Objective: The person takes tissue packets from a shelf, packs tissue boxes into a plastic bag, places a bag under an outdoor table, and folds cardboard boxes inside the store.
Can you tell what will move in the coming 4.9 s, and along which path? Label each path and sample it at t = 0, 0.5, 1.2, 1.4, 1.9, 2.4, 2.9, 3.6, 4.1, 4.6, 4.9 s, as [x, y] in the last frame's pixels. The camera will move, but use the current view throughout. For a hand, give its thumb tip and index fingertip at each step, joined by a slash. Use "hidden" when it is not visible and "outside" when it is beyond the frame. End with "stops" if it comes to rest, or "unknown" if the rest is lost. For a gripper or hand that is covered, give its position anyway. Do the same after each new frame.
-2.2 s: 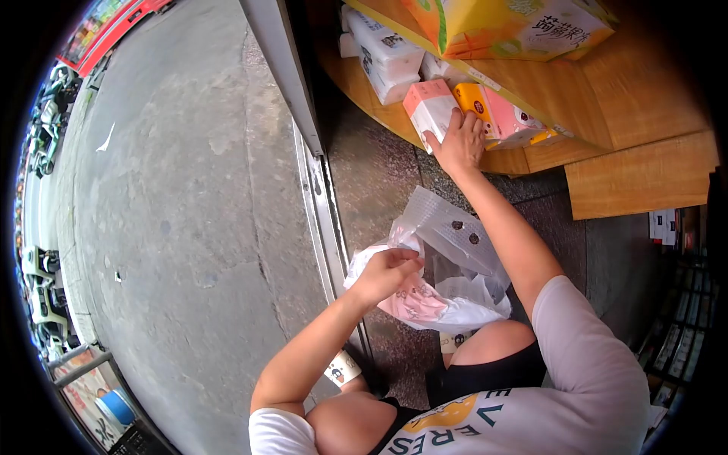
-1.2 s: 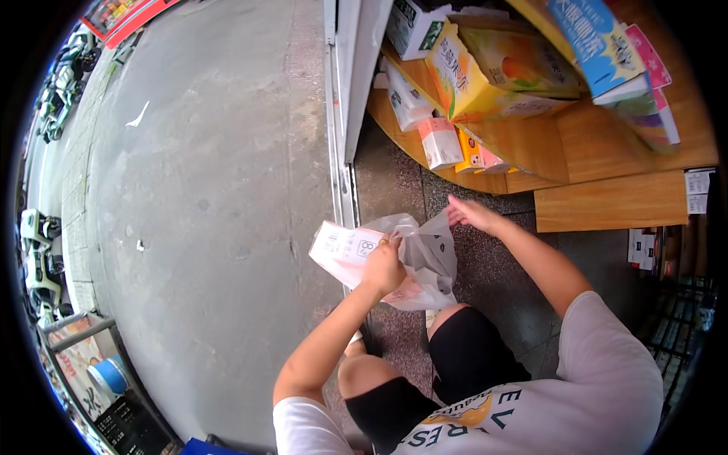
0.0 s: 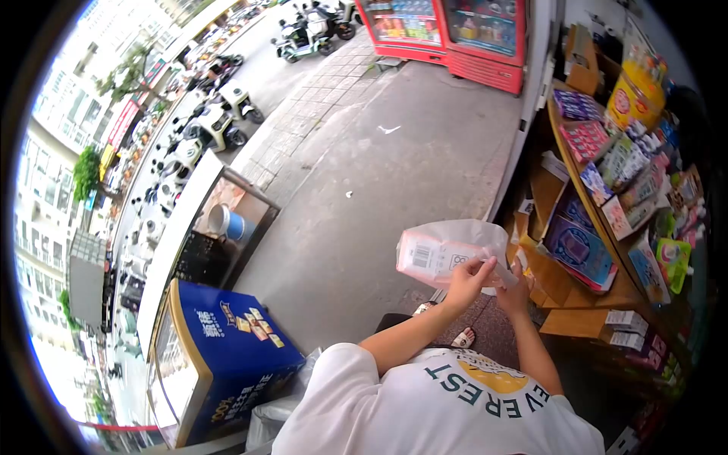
translucent plastic bag with pink tissue packaging: [453, 255] [291, 248] [231, 248] [218, 231] [219, 180] [332, 122] [308, 121] [257, 120] [305, 131] [261, 123] [232, 164]
left hand: [492, 261]/[490, 261] [302, 270]/[308, 268] [237, 266]/[238, 270] [222, 246]/[225, 249] [218, 188]/[223, 183] [248, 220]/[249, 228] [234, 215]/[235, 221] [253, 258]/[254, 264] [232, 232]/[233, 236] [240, 220]/[242, 224] [250, 210]/[253, 214]
right hand: [493, 278]/[514, 256] [308, 257]/[305, 259] [232, 264]/[233, 259] [219, 246]/[209, 238] [229, 183]/[227, 175] [335, 116]/[339, 109] [309, 118]/[314, 111] [262, 114]/[260, 110] [307, 122]/[309, 116] [264, 122]/[261, 121] [237, 158]/[235, 160]

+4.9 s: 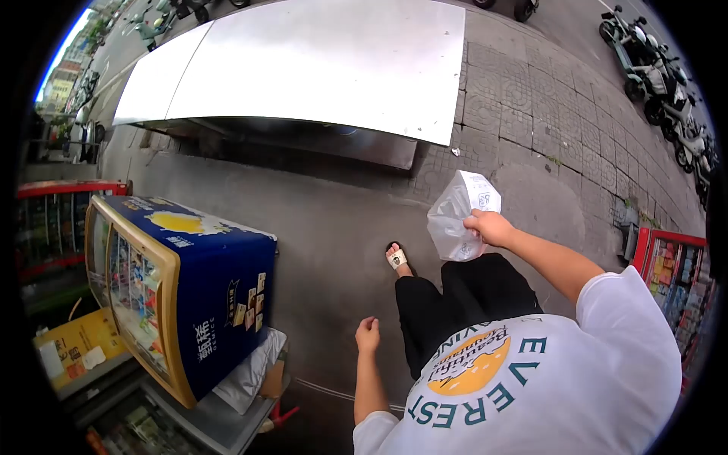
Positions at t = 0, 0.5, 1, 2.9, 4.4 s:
translucent plastic bag with pink tissue packaging: [462, 215] [310, 179] [346, 95] hidden hidden
left hand: [374, 321]/[372, 319] [380, 368]/[381, 368] [395, 346]/[401, 339] outside outside
right hand: [479, 233]/[472, 229] [324, 179]/[316, 180] [325, 104]/[323, 95] [285, 409]/[284, 407] [223, 452]/[223, 450]

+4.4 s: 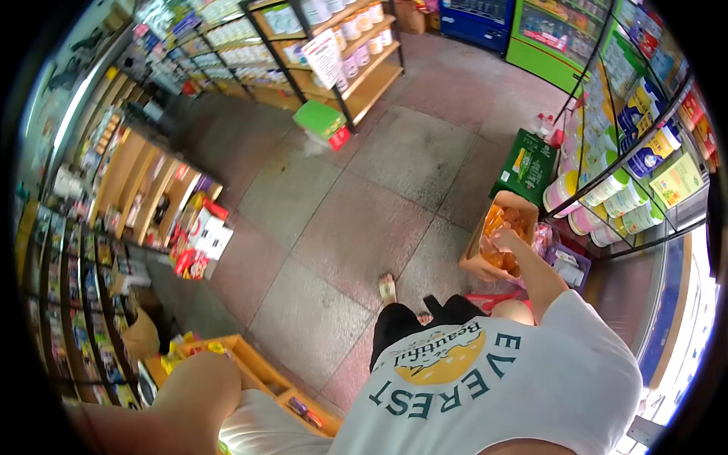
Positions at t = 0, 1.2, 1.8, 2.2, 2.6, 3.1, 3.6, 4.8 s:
right hand: [493, 243]/[494, 242] [495, 71]/[496, 74] [508, 81]/[507, 84] unknown

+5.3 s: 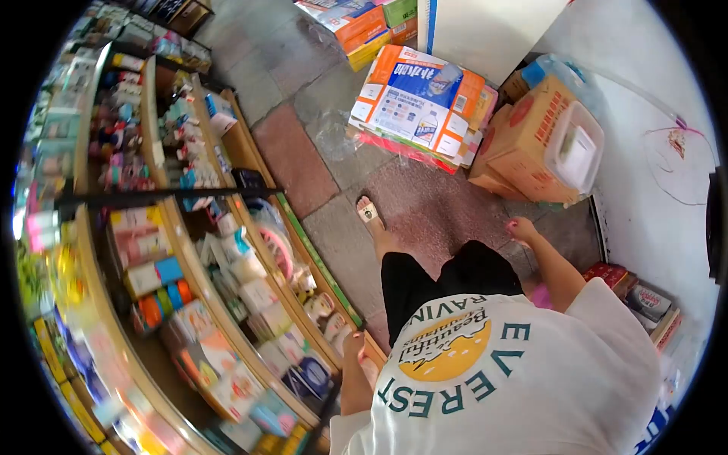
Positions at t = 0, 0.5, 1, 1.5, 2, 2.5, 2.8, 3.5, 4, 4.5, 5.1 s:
orange, blue and white cardboard box: [421, 100] [421, 100] [418, 94] [427, 98] [452, 106] [461, 131] [462, 118] [427, 111] [430, 115] [415, 114] [384, 108]
left hand: [361, 332]/[362, 333] [287, 156]/[289, 156] [305, 201]/[306, 202] [303, 178]/[304, 180] [382, 83]/[384, 92] [396, 68]/[392, 75] [396, 43]/[388, 51] [390, 35]/[389, 42] [395, 35]/[394, 42] [378, 33]/[377, 40] [351, 36]/[350, 42]
right hand: [508, 227]/[508, 229] [432, 155]/[437, 161] [353, 97]/[357, 98] [370, 94]/[372, 95] [399, 74]/[399, 72] [441, 91]/[439, 87] [459, 98]/[459, 94] [448, 117]/[447, 109] [452, 116]/[451, 107] [457, 94]/[469, 98] [423, 93]/[431, 96]

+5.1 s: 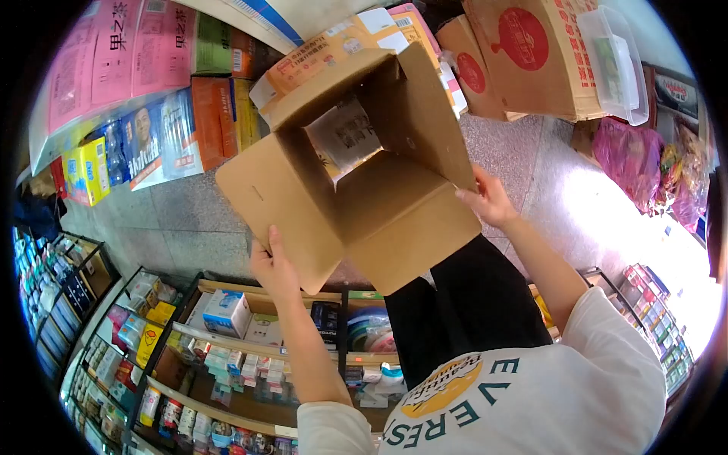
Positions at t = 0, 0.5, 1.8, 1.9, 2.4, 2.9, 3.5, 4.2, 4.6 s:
orange, blue and white cardboard box: [358, 168] [367, 172] [359, 91] [359, 91] [359, 91] [359, 91] hidden hidden hidden
left hand: [270, 227]/[277, 226] [295, 256]/[294, 250] [347, 302]/[344, 301] [348, 331]/[348, 331] [369, 370]/[374, 367] [249, 352]/[254, 348] [172, 326]/[177, 323] [124, 314]/[129, 313] [61, 285]/[63, 283]
right hand: [459, 190]/[455, 165] [428, 180]/[434, 171] [446, 210]/[448, 207] [501, 204]/[502, 201] [350, 144]/[355, 141] [219, 251]/[220, 237] [129, 193]/[133, 183] [65, 255]/[67, 249] [40, 257]/[42, 254]

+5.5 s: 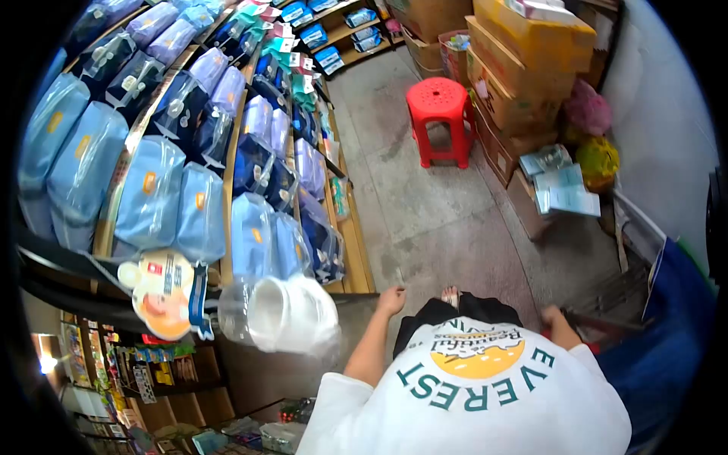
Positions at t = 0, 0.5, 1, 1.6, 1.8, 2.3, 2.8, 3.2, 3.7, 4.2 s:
left hand: [404, 290]/[402, 288] [402, 298]/[400, 297] [483, 399]/[484, 399] outside [390, 447]/[392, 446] [291, 410]/[294, 409] [250, 407]/[255, 408] [235, 402]/[239, 403] [195, 378]/[199, 380] [183, 360]/[187, 362]
right hand: [540, 310]/[542, 311] [542, 194]/[547, 198] [440, 213]/[441, 210] [301, 424]/[308, 436] [275, 424]/[280, 435] [247, 387]/[244, 388] [211, 385]/[214, 384] [217, 337]/[219, 337] [165, 337]/[167, 336] [113, 335]/[115, 339]

